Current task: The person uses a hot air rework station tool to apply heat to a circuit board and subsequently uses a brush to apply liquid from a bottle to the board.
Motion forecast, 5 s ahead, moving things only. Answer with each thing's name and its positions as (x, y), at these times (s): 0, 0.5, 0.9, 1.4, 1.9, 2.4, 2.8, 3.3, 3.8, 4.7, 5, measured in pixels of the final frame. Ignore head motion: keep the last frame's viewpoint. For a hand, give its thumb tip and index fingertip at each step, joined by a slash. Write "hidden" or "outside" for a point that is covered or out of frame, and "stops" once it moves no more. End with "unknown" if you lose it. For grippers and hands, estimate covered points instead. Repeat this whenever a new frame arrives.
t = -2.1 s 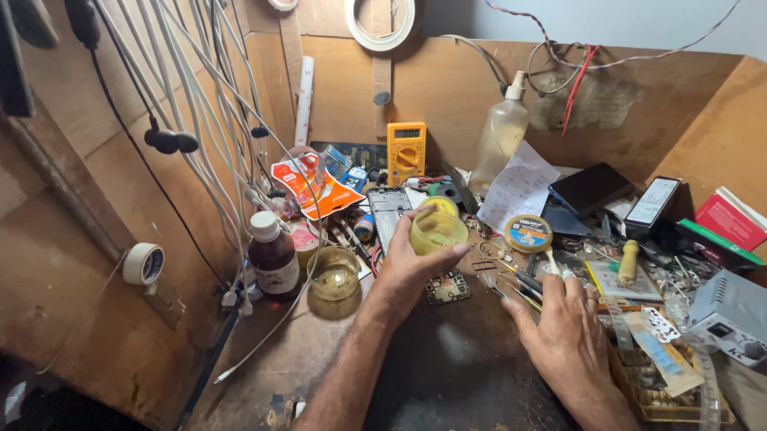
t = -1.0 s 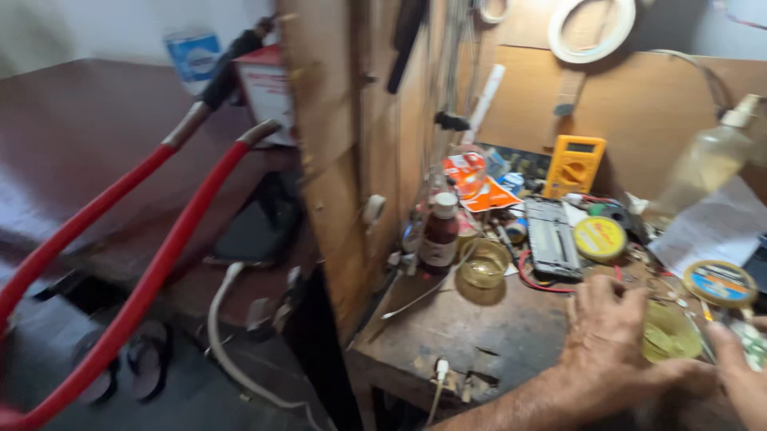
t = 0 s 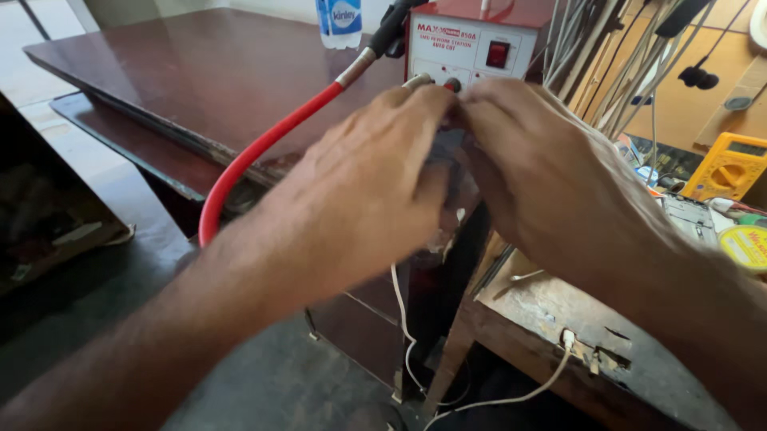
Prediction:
black hot air gun with red hose: (391, 28) (391, 28) (400, 16) (405, 4) outside (484, 16) (488, 7) outside (312, 7) (743, 376) outside
left hand: (440, 175)/(439, 135) (422, 91)/(417, 86) (389, 67)/(378, 47) (397, 45)/(381, 37) (446, 12)/(408, 14) (492, 65)/(473, 17) (493, 55)/(473, 26) (487, 43)/(467, 20) (335, 46)/(292, 13) (476, 325)/(468, 335) outside
right hand: (464, 161)/(454, 109) (436, 112)/(432, 80) (429, 124)/(432, 96) (430, 114)/(431, 94) (415, 124)/(425, 106) (419, 154)/(424, 146) (420, 163)/(427, 155) (421, 182)/(426, 166) (361, 158)/(378, 113) (603, 342)/(616, 309) outside

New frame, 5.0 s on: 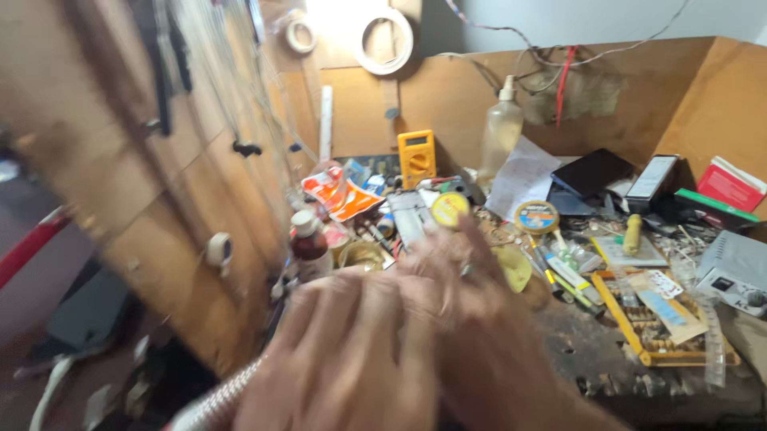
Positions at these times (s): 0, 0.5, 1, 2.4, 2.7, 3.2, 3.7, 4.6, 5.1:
yellow-green translucent plastic cup: (513, 268) (513, 268) (504, 271) (586, 225) stops
black hot air gun with red hose: (392, 316) (430, 245) (409, 225) (421, 210) (434, 209) (459, 193) (462, 189) (467, 177) (447, 182)
small phone circuit board: (446, 264) (446, 264) (446, 264) (467, 260) (479, 261) stops
left hand: (417, 344)/(410, 307) (473, 233)/(447, 200) (429, 198)/(429, 217) (452, 183)/(445, 213) (467, 185)/(465, 211) (490, 166)/(488, 198) (489, 164)/(489, 200) (495, 156)/(496, 188) (481, 160)/(484, 185)
right hand: (408, 326)/(399, 274) (458, 258)/(459, 201) (486, 295)/(496, 229) (469, 282)/(476, 239) (519, 232)/(529, 220) (519, 228)/(531, 223) (544, 213)/(544, 215) stops

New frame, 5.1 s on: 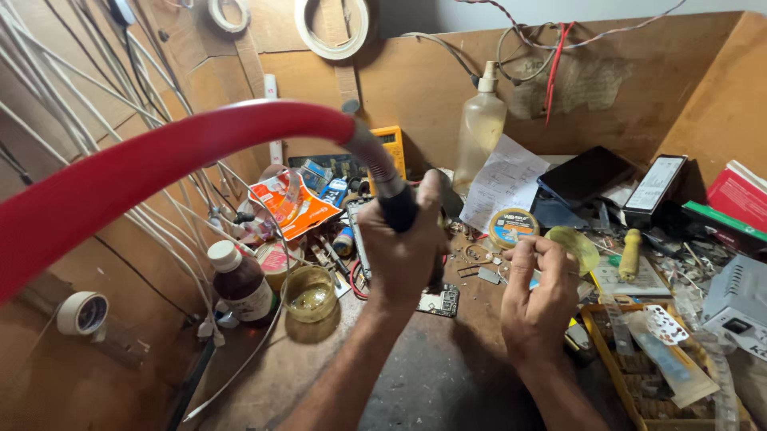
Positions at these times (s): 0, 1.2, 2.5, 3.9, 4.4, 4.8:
black hot air gun with red hose: (400, 211) (379, 216) (409, 213) (396, 219) (402, 209) (415, 207)
left hand: (441, 185)/(445, 214) (415, 185)/(416, 223) (442, 187)/(445, 220) (435, 189)/(437, 223) (436, 182)/(438, 218) (444, 182)/(450, 213)
right hand: (520, 245)/(522, 246) (442, 313)/(450, 260) (494, 227)/(496, 229) (520, 223)/(509, 222) (561, 218)/(549, 219) (555, 217)/(547, 218)

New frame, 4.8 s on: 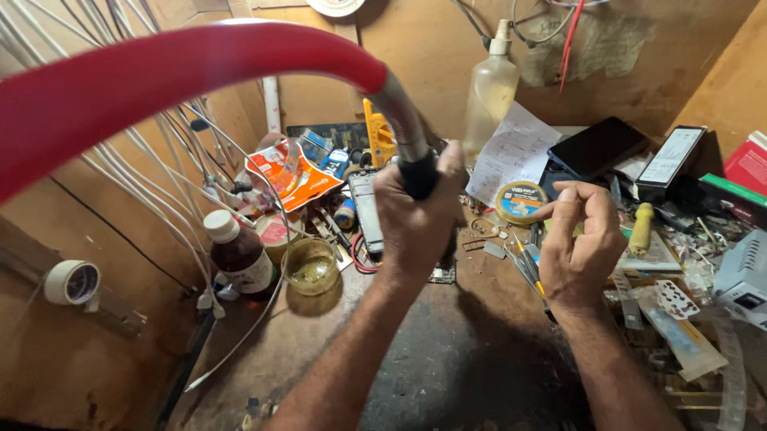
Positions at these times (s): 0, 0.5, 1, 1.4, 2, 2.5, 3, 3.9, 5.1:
left hand: (452, 148)/(457, 182) (453, 156)/(459, 178) (456, 153)/(461, 182) (466, 153)/(465, 191) (461, 145)/(464, 177) (464, 158)/(462, 193) (466, 148)/(466, 183) (450, 152)/(456, 172) (456, 159)/(458, 193)

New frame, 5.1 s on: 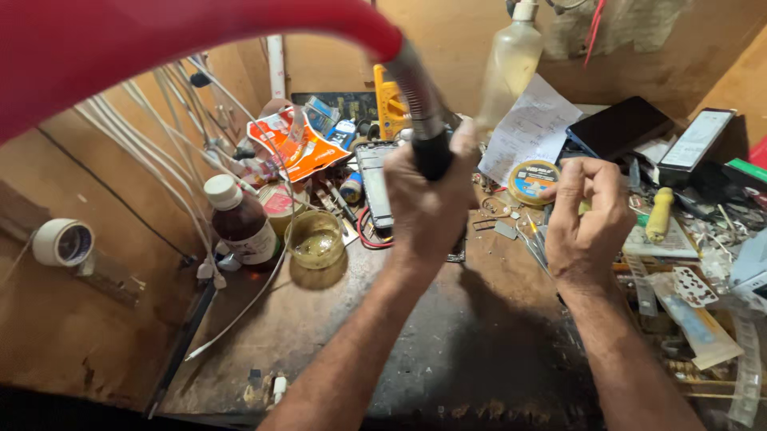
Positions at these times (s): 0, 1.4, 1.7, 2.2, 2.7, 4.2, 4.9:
black hot air gun with red hose: (433, 157) (421, 151) (424, 141) (430, 158) (450, 152) (449, 139) (450, 159)
left hand: (474, 125)/(475, 163) (474, 122)/(478, 156) (471, 118)/(475, 152) (477, 123)/(477, 165) (481, 115)/(480, 158) (483, 107)/(480, 149) (484, 127)/(483, 164)

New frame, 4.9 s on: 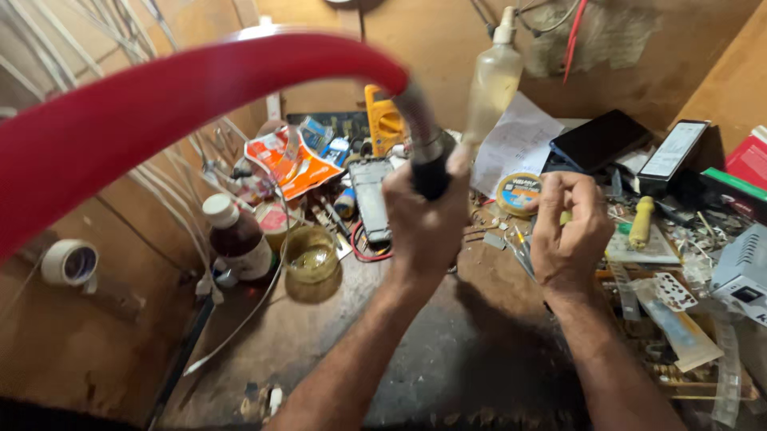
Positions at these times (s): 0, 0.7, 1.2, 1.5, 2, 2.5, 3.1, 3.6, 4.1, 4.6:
black hot air gun with red hose: (431, 176) (434, 165) (428, 156) (432, 161) (437, 158) (423, 144) (432, 141) (381, 141) (374, 146) (427, 157)
small phone circuit board: (453, 265) (453, 265) (453, 265) (453, 265) (453, 265) (453, 265) (453, 265) (426, 261) (427, 264) (443, 271)
left hand: (461, 146)/(462, 181) (464, 143)/(462, 179) (456, 147)/(457, 183) (457, 146)/(456, 185) (459, 136)/(458, 175) (460, 125)/(461, 166) (459, 123)/(460, 158) (412, 118)/(418, 151) (406, 119)/(409, 159) (456, 131)/(458, 170)
right hand: (553, 177)/(549, 182) (542, 173)/(538, 185) (553, 180)/(541, 180) (552, 176)/(545, 183) (551, 175)/(547, 185) (557, 172)/(554, 186) (547, 177)/(543, 189) (451, 274)/(458, 237) (458, 268)/(449, 231) (489, 215)/(493, 191)

